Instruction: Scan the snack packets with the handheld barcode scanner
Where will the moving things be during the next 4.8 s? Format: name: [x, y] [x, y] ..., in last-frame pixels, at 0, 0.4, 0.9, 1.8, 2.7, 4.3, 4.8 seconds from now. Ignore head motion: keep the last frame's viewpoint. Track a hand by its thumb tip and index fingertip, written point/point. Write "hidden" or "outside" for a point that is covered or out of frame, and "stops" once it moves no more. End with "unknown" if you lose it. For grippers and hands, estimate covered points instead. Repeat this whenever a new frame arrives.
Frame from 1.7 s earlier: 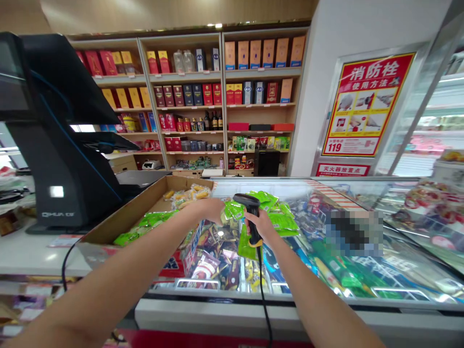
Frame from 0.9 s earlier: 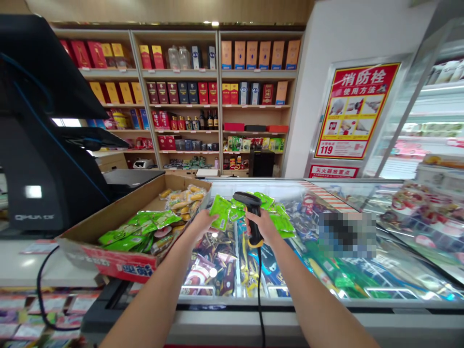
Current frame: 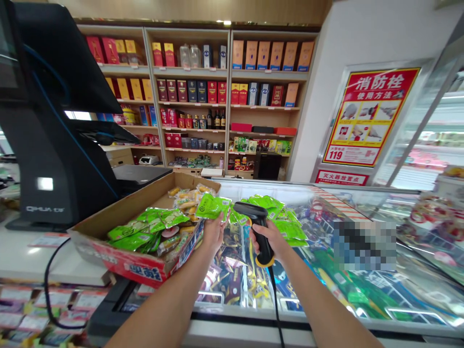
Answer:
black handheld barcode scanner: [258, 227] [257, 228] [300, 221] [268, 228] [249, 228] [246, 233] [288, 222]
green snack packet: [214, 207] [216, 207] [249, 215] hidden hidden hidden hidden
green snack packet: hidden hidden hidden hidden hidden [224, 205] [245, 217]
left hand: [226, 208]/[223, 204] [229, 210]/[226, 210] [267, 229]/[260, 227] [241, 218]/[238, 221] unknown
right hand: [251, 224]/[249, 225] [250, 224]/[248, 225] [288, 214]/[288, 219] [259, 222]/[263, 229] [241, 227]/[241, 228] [238, 233]/[239, 233] [278, 218]/[279, 220]

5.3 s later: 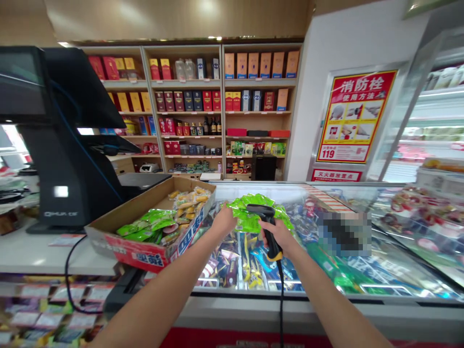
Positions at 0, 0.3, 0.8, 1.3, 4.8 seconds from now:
black handheld barcode scanner: [267, 225] [234, 215] [233, 217] [240, 210] [234, 217]
green snack packet: hidden hidden [165, 202] [211, 202] hidden
left hand: [237, 214]/[229, 212] [187, 204]/[186, 198] [165, 205]/[161, 207] [209, 201]/[209, 200] [163, 185]/[158, 184]
right hand: [257, 221]/[262, 229] [225, 213]/[229, 217] [225, 216]/[227, 217] [233, 210]/[233, 208] [225, 218]/[231, 220]

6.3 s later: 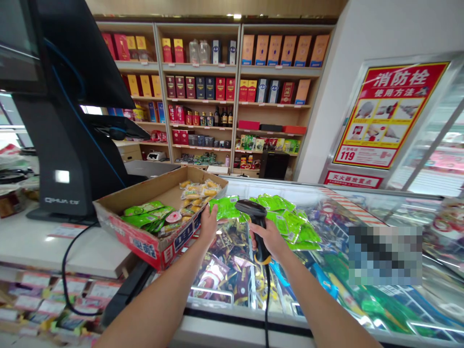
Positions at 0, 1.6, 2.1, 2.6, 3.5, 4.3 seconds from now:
green snack packet: hidden hidden hidden [176, 176] [227, 208] [227, 208]
left hand: [220, 204]/[217, 205] [191, 192]/[187, 189] unknown
right hand: [248, 225]/[251, 229] [249, 220]/[252, 225] [248, 228]/[251, 228] [248, 227]/[251, 228] [257, 222]/[257, 223] [254, 225]/[255, 226]

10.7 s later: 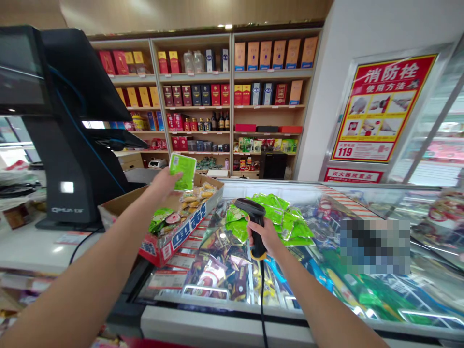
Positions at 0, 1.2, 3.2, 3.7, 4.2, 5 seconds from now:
green snack packet: [182, 171] [222, 209] hidden hidden hidden hidden
green snack packet: hidden hidden hidden [158, 218] [186, 167] [229, 208]
left hand: [184, 176]/[183, 175] [220, 206]/[217, 204] [172, 192]/[161, 194] [163, 185]/[160, 188] [189, 175]/[190, 171] [230, 211]/[227, 211]

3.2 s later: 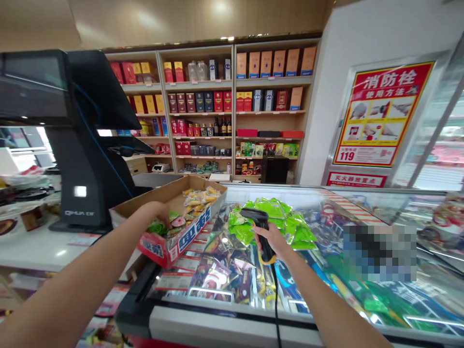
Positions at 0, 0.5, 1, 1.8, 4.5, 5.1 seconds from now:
green snack packet: hidden [164, 221] [192, 173] [233, 212] hidden hidden
left hand: [178, 196]/[167, 198] [169, 189]/[167, 192] [194, 180]/[196, 176] [233, 216]/[230, 215] [192, 203]/[180, 201] [175, 229]/[173, 221]

